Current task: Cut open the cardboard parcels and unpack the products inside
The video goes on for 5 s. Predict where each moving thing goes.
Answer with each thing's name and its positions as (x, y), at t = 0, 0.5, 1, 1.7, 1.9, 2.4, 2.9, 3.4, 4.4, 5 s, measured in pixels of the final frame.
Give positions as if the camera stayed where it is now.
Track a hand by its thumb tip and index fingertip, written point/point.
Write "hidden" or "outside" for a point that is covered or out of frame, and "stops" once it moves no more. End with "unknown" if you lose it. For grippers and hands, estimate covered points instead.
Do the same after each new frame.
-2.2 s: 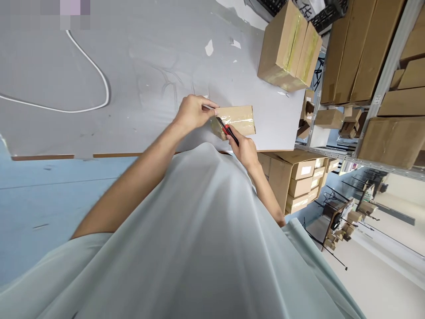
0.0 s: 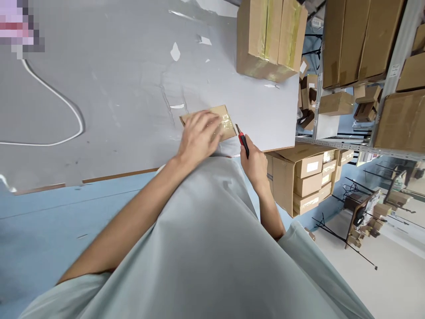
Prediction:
small cardboard parcel: (209, 126) (212, 125) (211, 125) (211, 126) (210, 128) (210, 130) (200, 126) (181, 134) (196, 128) (195, 134)
red and black utility knife: (242, 140) (240, 129) (236, 128) (234, 133) (233, 132) (232, 138) (237, 141) (243, 126) (246, 133) (246, 133)
left hand: (222, 135)/(225, 117) (233, 141)/(235, 123) (231, 139)/(231, 124) (233, 140)/(233, 127) (233, 141)/(234, 127) (231, 144)/(233, 131) (219, 143)/(221, 129) (183, 155)/(172, 141) (177, 133)/(170, 138) (177, 143)/(173, 133)
right hand: (242, 148)/(243, 135) (239, 136)/(238, 124) (235, 139)/(238, 123) (235, 142)/(238, 129) (235, 142)/(237, 128) (236, 145)/(237, 129) (238, 145)/(236, 138) (244, 132)/(245, 125) (218, 129)/(225, 128) (214, 132)/(215, 123)

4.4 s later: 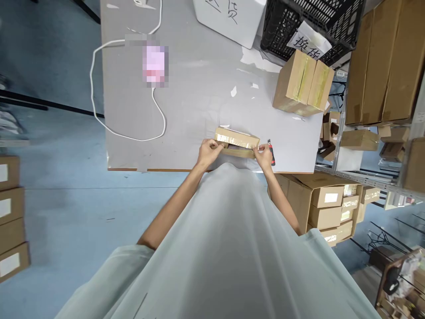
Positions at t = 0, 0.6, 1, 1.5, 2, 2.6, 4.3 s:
small cardboard parcel: (236, 144) (234, 148) (241, 142) (243, 141) (245, 140) (242, 144) (239, 149)
left hand: (223, 145)/(218, 148) (220, 152)/(220, 145) (223, 156)/(227, 143) (253, 151)/(248, 146) (253, 149)/(253, 137) (252, 149)/(252, 144) (241, 144)/(247, 144)
right hand: (252, 146)/(257, 147) (249, 148)/(251, 142) (258, 131)/(260, 127) (262, 146)/(259, 146) (258, 151)/(254, 148) (256, 153)/(254, 149) (256, 140)/(255, 139)

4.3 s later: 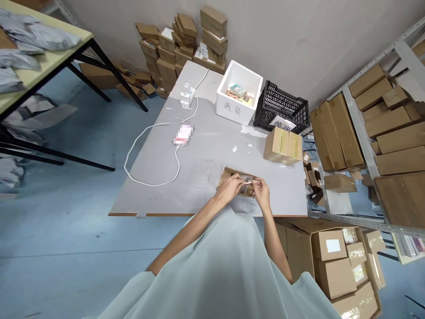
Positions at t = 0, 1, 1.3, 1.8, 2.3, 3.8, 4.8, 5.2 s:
yellow and pink children's book: (246, 183) (241, 174) (252, 176) (262, 180) (265, 179) (270, 174) (270, 181) (275, 176)
left hand: (242, 184)/(246, 184) (225, 186)/(224, 177) (240, 187)/(235, 181) (250, 186)/(249, 183) (257, 184)/(254, 187) (267, 188)/(265, 185) (263, 186)/(259, 179) (269, 192)/(267, 185)
right hand: (253, 180)/(253, 180) (246, 195)/(247, 194) (259, 196)/(257, 194) (272, 197)/(267, 195) (275, 196)/(270, 193) (265, 188)/(265, 182) (278, 183)/(269, 184) (266, 191)/(265, 185)

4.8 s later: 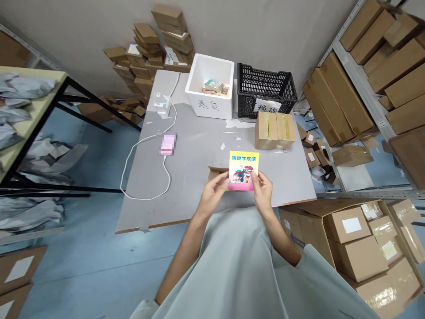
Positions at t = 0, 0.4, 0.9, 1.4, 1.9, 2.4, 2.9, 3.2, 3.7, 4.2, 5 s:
yellow and pink children's book: (243, 171) (246, 165) (242, 170) (244, 166) (244, 171) (242, 181) (236, 175) (237, 172) (234, 183) (231, 177) (243, 170)
left hand: (231, 179)/(233, 172) (240, 185)/(241, 176) (237, 181)/(236, 176) (233, 182)/(235, 173) (228, 177)/(226, 168) (226, 179)/(227, 172) (226, 180)/(218, 164) (222, 180)/(226, 170) (225, 178)/(224, 181) (219, 179)/(221, 177) (229, 184)/(220, 170)
right hand: (252, 172)/(246, 175) (235, 184)/(238, 177) (248, 177)/(243, 180) (238, 185)/(240, 173) (251, 177)/(245, 179) (248, 178)/(248, 177) (252, 178)/(253, 170) (254, 175)/(250, 172) (247, 176)/(247, 181) stops

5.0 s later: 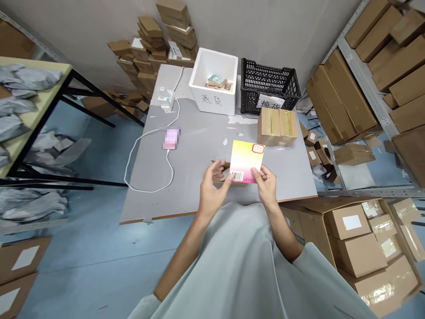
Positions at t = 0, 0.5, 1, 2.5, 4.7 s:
small cardboard parcel: (224, 173) (224, 173) (224, 173) (145, 221) outside
yellow and pink children's book: (246, 162) (235, 185) (233, 76) (233, 76) hidden
left hand: (232, 174)/(224, 162) (227, 190)/(227, 189) (141, 71)/(118, 49) (126, 242)/(109, 227) outside
right hand: (251, 168)/(247, 166) (240, 189)/(241, 186) (234, 93)/(230, 90) (165, 224)/(184, 203) outside

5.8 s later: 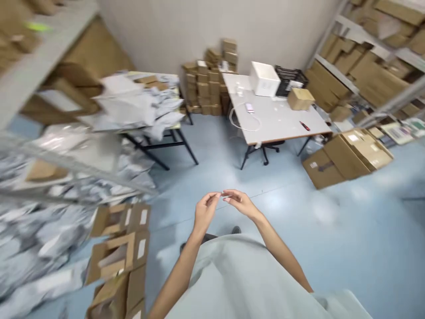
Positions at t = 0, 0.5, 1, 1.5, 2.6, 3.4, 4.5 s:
small cardboard parcel: (114, 257) (114, 257) (114, 257) (114, 257) outside outside outside
left hand: (219, 195)/(220, 196) (227, 198)/(228, 197) outside outside (120, 300)/(120, 303) (106, 309)/(115, 307) outside
right hand: (223, 201)/(221, 195) (233, 206)/(230, 197) outside outside (122, 286)/(125, 284) (112, 288)/(114, 285) unknown

